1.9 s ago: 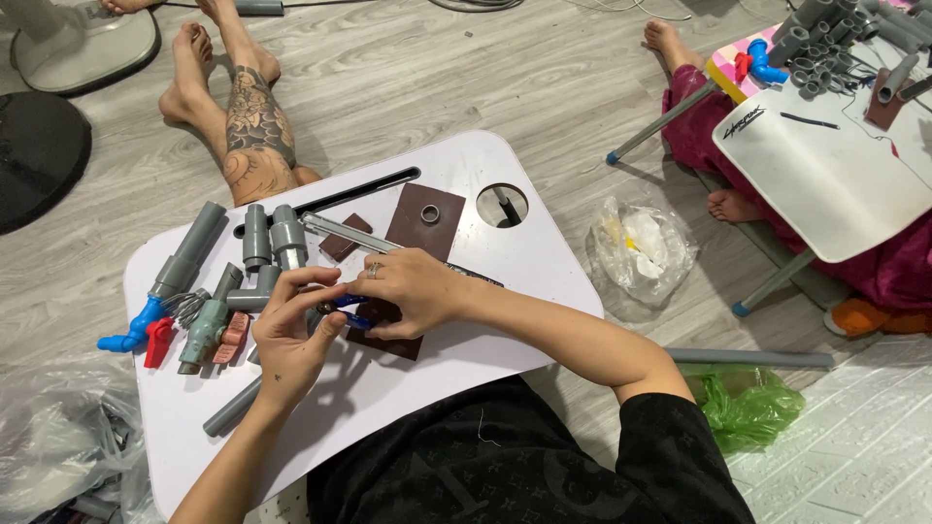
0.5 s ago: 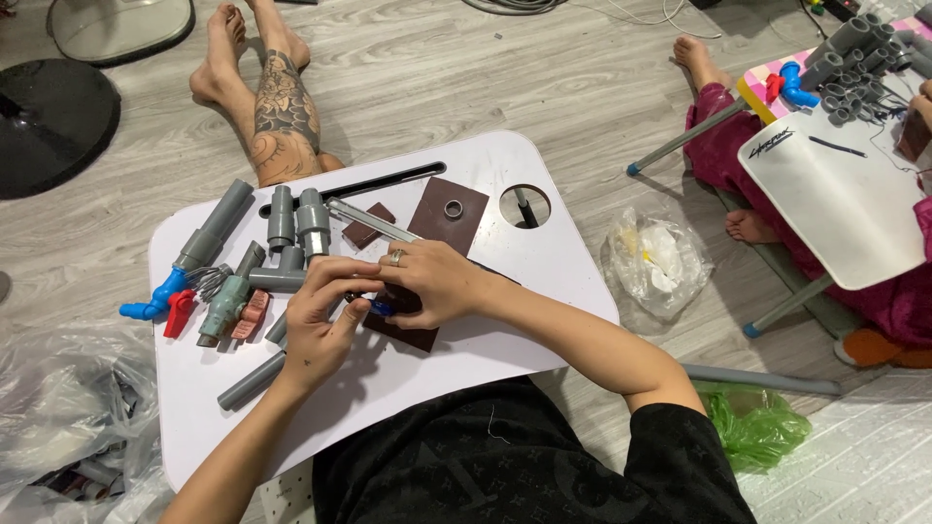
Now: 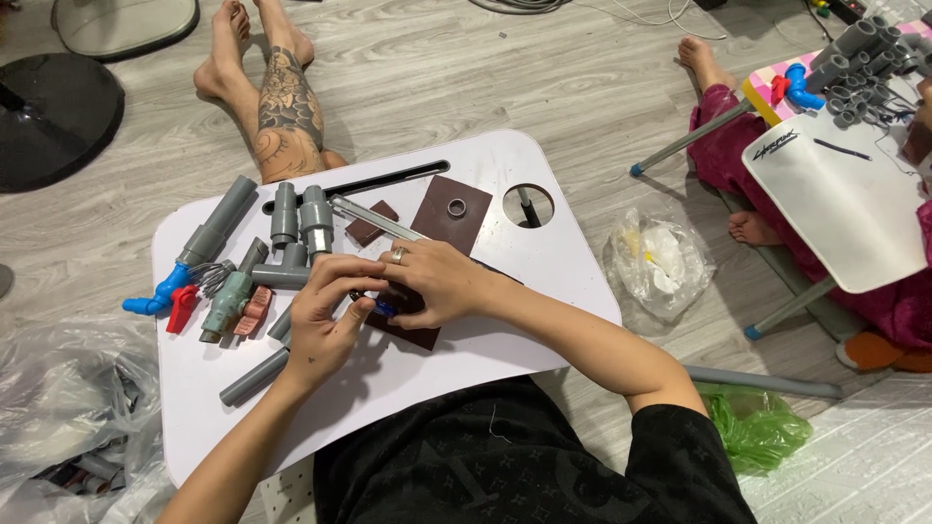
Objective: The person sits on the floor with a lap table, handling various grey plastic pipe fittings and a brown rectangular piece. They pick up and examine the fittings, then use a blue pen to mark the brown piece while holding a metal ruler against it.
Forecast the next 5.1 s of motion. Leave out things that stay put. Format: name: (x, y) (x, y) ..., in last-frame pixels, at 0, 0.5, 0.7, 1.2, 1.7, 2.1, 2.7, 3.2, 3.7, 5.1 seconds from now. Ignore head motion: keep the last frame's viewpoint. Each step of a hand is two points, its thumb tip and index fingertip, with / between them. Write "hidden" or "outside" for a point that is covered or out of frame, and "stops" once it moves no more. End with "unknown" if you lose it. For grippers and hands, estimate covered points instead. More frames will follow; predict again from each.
blue-handled flush cutter pliers: (377, 303) (379, 304) (378, 304) (379, 303) (370, 291) (367, 275) (363, 281) (356, 270) (358, 258) (380, 296)
left hand: (376, 295)/(387, 284) (377, 297)/(387, 283) (376, 296)/(386, 282) (385, 309)/(386, 265) (380, 294)/(375, 256) (372, 286)/(360, 256) (368, 283)/(342, 246) (372, 285)/(353, 251) (336, 267)/(358, 251) (367, 278)/(373, 284)
right hand: (390, 320)/(394, 285) (390, 332)/(384, 282) (391, 335)/(380, 280) (382, 335)/(381, 283) (372, 324)/(369, 276) (383, 295)/(362, 245) (381, 337)/(353, 232) (386, 299)/(375, 258) (384, 283)/(377, 254) (374, 288)/(398, 301)

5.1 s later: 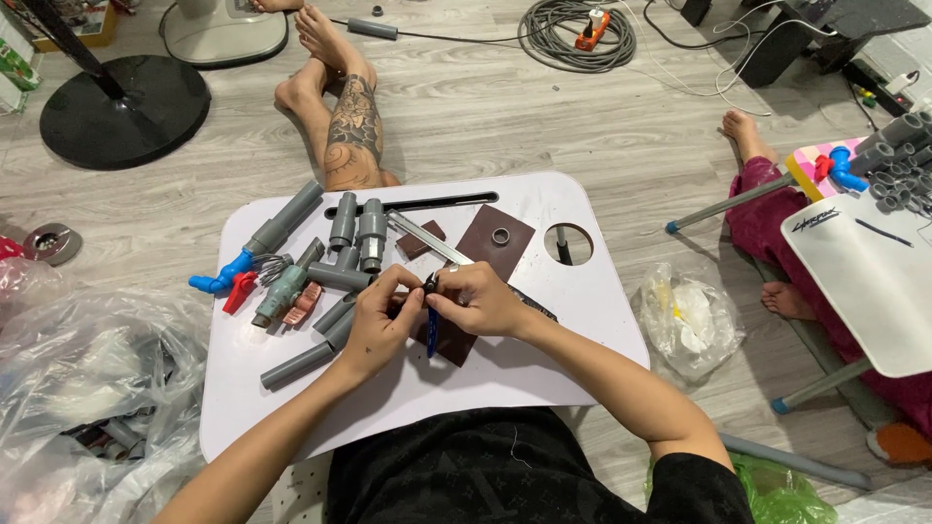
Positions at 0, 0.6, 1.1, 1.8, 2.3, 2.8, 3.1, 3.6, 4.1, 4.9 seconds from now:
blue-handled flush cutter pliers: (430, 306) (432, 303) (428, 306) (431, 311) (427, 304) (430, 300) (429, 300) (423, 295) (421, 295) (444, 251)
left hand: (419, 288)/(423, 294) (418, 284)/(424, 296) (419, 283)/(406, 320) (421, 290)/(420, 319) (422, 298)/(422, 292) (434, 301)/(422, 286) (430, 304)/(419, 292) (432, 296)/(401, 300) (430, 296)/(397, 310) (428, 294)/(432, 305)
right hand: (428, 297)/(447, 313) (430, 293)/(450, 309) (425, 293)/(446, 310) (428, 296)/(447, 309) (430, 290)/(442, 311) (431, 288)/(438, 311) (430, 286)/(434, 310) (425, 275)/(428, 299) (422, 276)/(427, 301) (469, 229)/(454, 244)

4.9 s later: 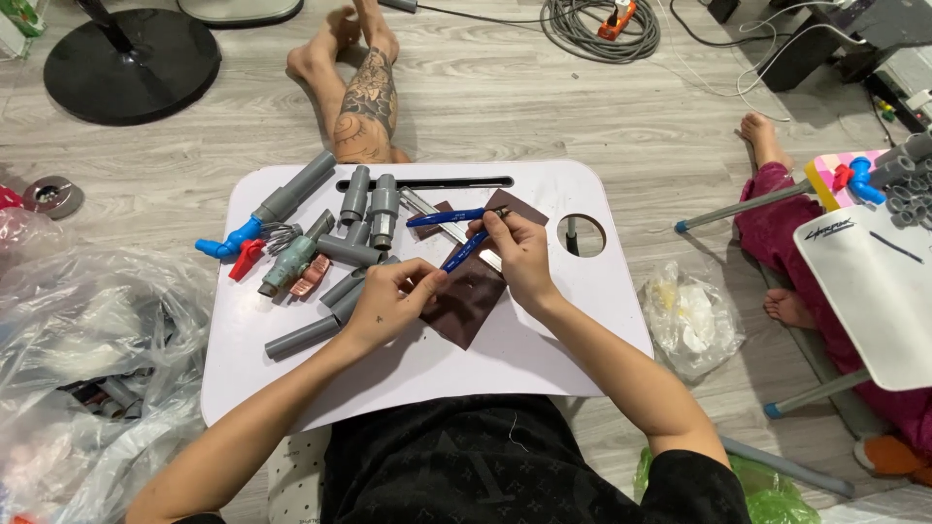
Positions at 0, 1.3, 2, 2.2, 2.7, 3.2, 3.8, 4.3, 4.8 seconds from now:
blue-handled flush cutter pliers: (463, 230) (470, 247) (483, 248) stops
left hand: (445, 272)/(447, 284) (436, 265)/(426, 263) (444, 275)/(429, 274) (446, 281)/(432, 283) (448, 289)/(456, 293) (448, 295)/(457, 296) (450, 292)/(455, 299) stops
right hand: (491, 210)/(474, 224) (455, 290)/(438, 211) (474, 244)/(446, 249) (472, 244)/(449, 254) (474, 238)/(464, 262) (472, 237)/(462, 262) (471, 239)/(462, 264) stops

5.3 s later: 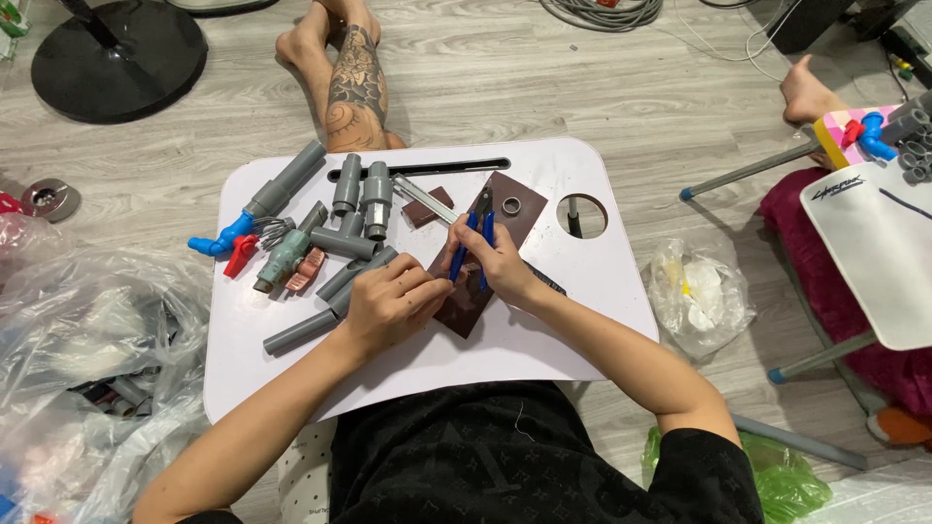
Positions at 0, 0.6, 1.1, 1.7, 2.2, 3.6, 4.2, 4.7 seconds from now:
blue-handled flush cutter pliers: (478, 231) (478, 232) (477, 233) (477, 232) (477, 231) (502, 235) (482, 228) (463, 224)
left hand: (441, 281)/(445, 287) (443, 282)/(444, 288) (444, 280)/(446, 287) (441, 279)/(445, 287) (441, 281)/(443, 288) (446, 295)/(445, 261) (456, 290)/(453, 272) (449, 283)/(447, 275)
right hand: (458, 225)/(449, 253) (459, 225)/(449, 253) (457, 224)/(449, 251) (456, 224)/(449, 250) (456, 224)/(445, 249) (496, 233)/(474, 253) (481, 209)/(452, 225) (475, 212)/(445, 211)

